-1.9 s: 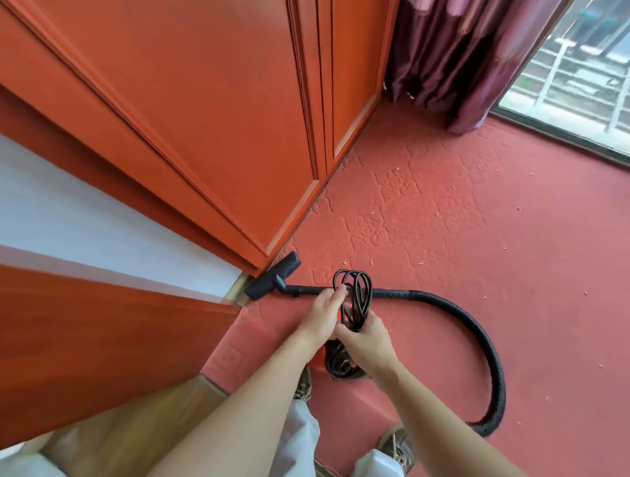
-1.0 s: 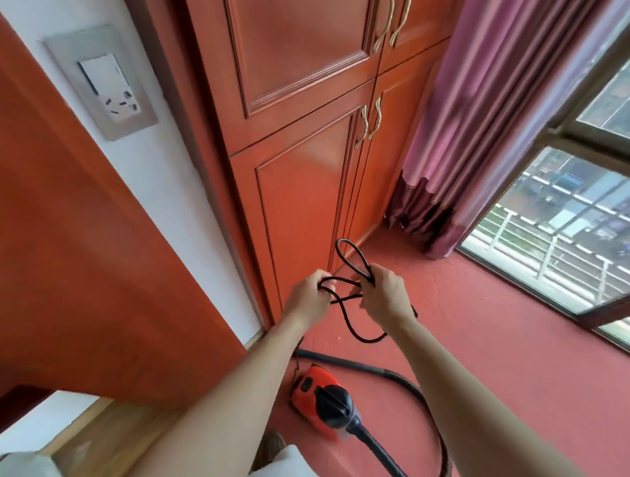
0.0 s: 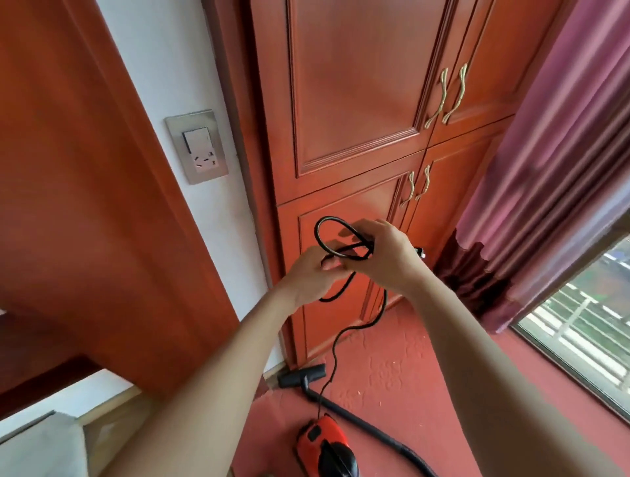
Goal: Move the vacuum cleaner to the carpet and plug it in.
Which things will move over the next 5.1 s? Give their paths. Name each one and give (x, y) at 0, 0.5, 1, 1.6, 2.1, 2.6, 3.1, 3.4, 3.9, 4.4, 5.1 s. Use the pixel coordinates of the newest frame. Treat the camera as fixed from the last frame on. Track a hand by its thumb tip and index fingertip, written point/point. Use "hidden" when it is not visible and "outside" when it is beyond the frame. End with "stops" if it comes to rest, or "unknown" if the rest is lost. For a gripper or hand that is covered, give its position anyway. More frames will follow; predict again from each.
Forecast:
black power cord with plug: (346, 258) (291, 284) (282, 225) (280, 241) (286, 230) (285, 233) (287, 234) (288, 231) (281, 233) (277, 222) (274, 323)
left hand: (351, 267)/(356, 266) (272, 209)/(271, 237) (239, 231)/(219, 260) (245, 227)/(237, 263) (273, 217)/(253, 244) (268, 221)/(252, 244) (271, 206)/(261, 233) (265, 201)/(274, 234) (255, 215)/(250, 230) (262, 227)/(249, 252) (271, 440)/(269, 440)
right hand: (338, 260)/(341, 234) (293, 245)/(301, 242) (257, 186)/(252, 194) (219, 169)/(229, 175) (213, 162)/(222, 165) (211, 160)/(222, 164) (226, 167)/(225, 169) (228, 169)/(227, 172) (228, 170)/(234, 172) (242, 181)/(242, 191) (344, 388)/(351, 393)

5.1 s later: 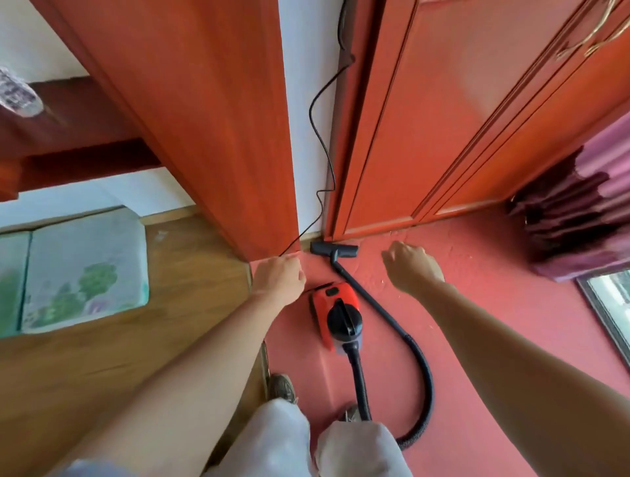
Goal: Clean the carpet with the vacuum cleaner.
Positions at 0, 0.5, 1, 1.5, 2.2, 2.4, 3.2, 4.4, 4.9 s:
black power cord with plug: (330, 167) (301, 236) (302, 250) stops
black vacuum hose with wand and floor nozzle: (399, 329) (399, 329) (399, 329) (399, 329) (368, 298) (384, 313) (408, 327) (380, 348) (391, 401)
left hand: (300, 270)/(297, 270) (309, 304)/(306, 300) (328, 290)/(310, 295) (331, 290)/(310, 294) (357, 294)/(353, 288) (367, 312)/(364, 304) (391, 357)/(385, 357) (379, 425)/(377, 421) outside
right hand: (389, 250)/(394, 258) (352, 302)/(354, 296) (332, 287)/(350, 286) (332, 289)/(349, 287) (367, 301)/(374, 303) (387, 325)/(393, 318) (407, 332)/(418, 335) (378, 360)/(378, 360) (387, 417)/(388, 418)

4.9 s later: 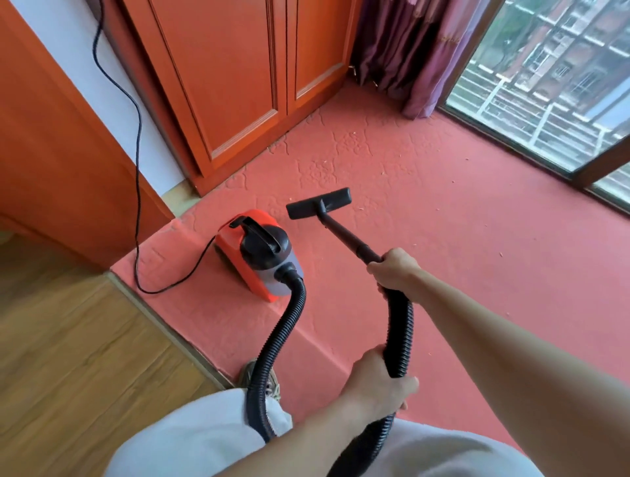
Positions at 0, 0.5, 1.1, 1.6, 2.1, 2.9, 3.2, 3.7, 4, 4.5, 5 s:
black vacuum hose with wand and floor nozzle: (368, 256) (354, 261) (311, 219) (385, 268) (363, 221) (326, 216) (352, 241) (322, 224) (298, 202) (336, 248) (346, 215)
left hand: (412, 383)/(404, 374) (322, 286)/(336, 281) (292, 263)/(299, 258) (359, 278)/(369, 271) (346, 262)/(353, 254) (298, 250)/(306, 244) (328, 258)/(338, 250) (307, 247)/(316, 237) (289, 232)/(294, 226) (322, 246)/(325, 237) (336, 269)/(337, 256)
right hand: (375, 269)/(377, 273) (372, 273)/(373, 279) (323, 240)/(327, 236) (395, 289)/(393, 288) (373, 243)/(375, 244) (350, 237)/(355, 235) (373, 261)/(377, 265) (339, 240)/(341, 241) (319, 222)/(321, 219) (352, 250)/(359, 259) (355, 235)/(348, 227)

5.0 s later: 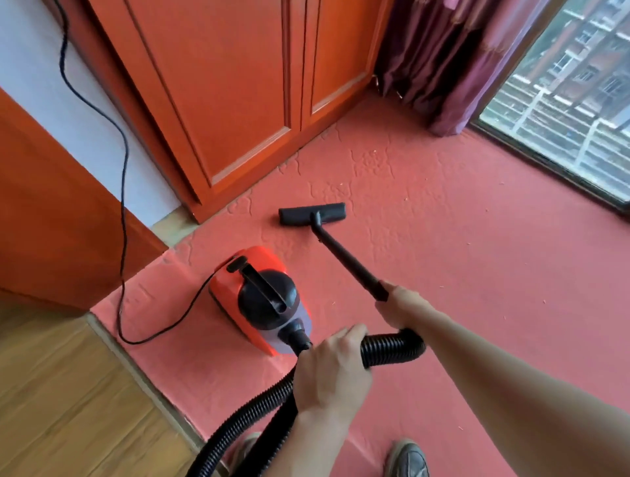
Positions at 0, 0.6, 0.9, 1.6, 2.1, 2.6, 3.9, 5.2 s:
black vacuum hose with wand and floor nozzle: (374, 287) outside (619, 367) (627, 268) (608, 183) outside (604, 114) (575, 120)
left hand: (360, 369)/(363, 353) outside (599, 314)/(604, 299) outside (618, 150)/(625, 144) outside (577, 85)/(582, 78) (560, 85)/(558, 80)
right hand: (381, 302)/(372, 287) (591, 393)/(600, 407) (577, 401)/(554, 399) (600, 315)/(570, 301) (573, 229)/(565, 230) (619, 208)/(601, 210) (596, 144)/(575, 150) (569, 152)/(551, 159)

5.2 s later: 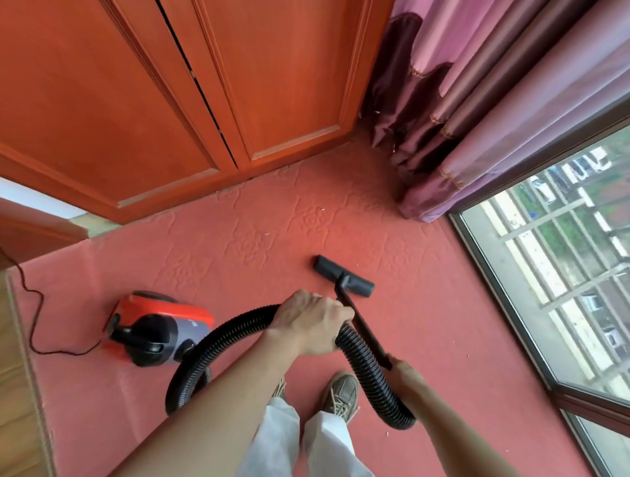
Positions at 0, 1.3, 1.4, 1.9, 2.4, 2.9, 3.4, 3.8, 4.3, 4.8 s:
black vacuum hose with wand and floor nozzle: (377, 352) (296, 317) (287, 308) (279, 309) (308, 374) outside outside outside outside outside
left hand: (342, 329)/(341, 323) (263, 311)/(256, 302) (253, 314)/(245, 307) (235, 324)/(229, 317) (261, 398)/(256, 388) outside outside outside outside outside
right hand: (377, 368)/(378, 356) (312, 330)/(312, 325) (304, 328)/(307, 322) (293, 327)/(297, 315) (312, 381)/(315, 362) outside outside outside outside outside

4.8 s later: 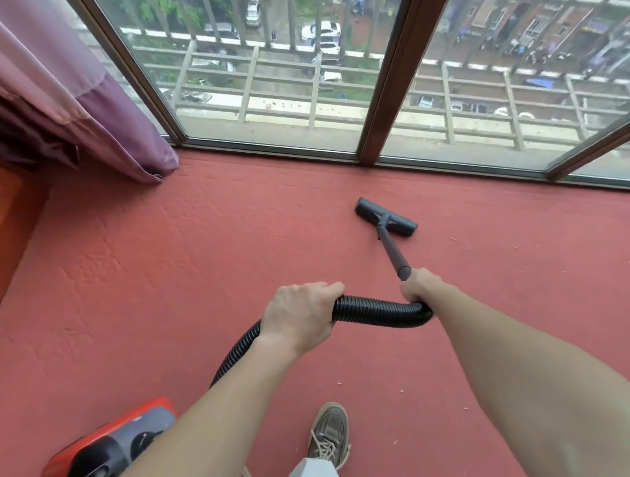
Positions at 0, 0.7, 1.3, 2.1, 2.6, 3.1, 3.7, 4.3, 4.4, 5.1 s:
black vacuum hose with wand and floor nozzle: (403, 269) (298, 237) (330, 360) outside outside outside outside outside outside outside
left hand: (330, 303)/(332, 299) (233, 287)/(228, 285) (251, 422)/(250, 414) outside outside outside outside outside outside outside
right hand: (408, 289)/(411, 284) (319, 255)/(322, 244) (353, 376)/(352, 358) outside outside outside outside outside outside outside

